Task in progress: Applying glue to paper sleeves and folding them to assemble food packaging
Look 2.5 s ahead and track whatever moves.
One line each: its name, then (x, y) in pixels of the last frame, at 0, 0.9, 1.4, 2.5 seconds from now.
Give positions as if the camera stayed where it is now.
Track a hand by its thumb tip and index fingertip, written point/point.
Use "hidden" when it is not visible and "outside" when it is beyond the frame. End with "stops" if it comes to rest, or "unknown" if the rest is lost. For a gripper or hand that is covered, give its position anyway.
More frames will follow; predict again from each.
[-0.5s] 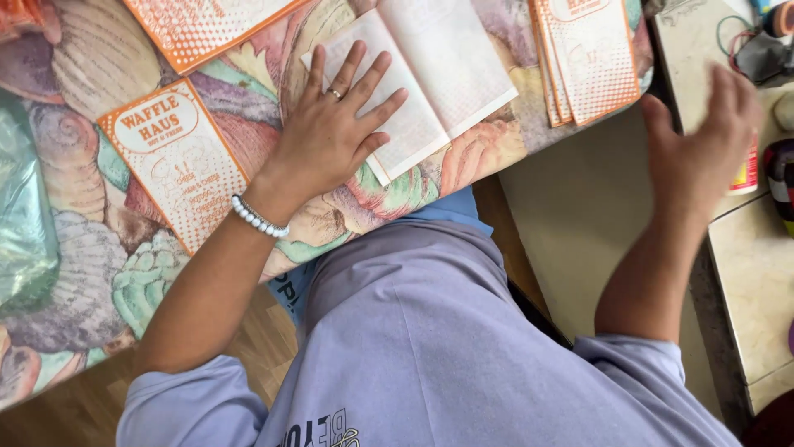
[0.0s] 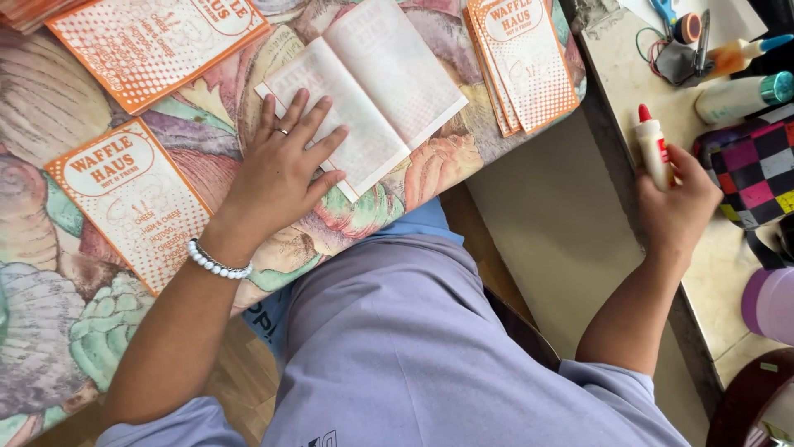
white glue bottle with red tip: (654, 151) (554, 81) (403, 157) (439, 140)
right hand: (646, 173)/(668, 143) (562, 77)/(561, 83) (379, 172)/(414, 146) (422, 141)/(459, 140)

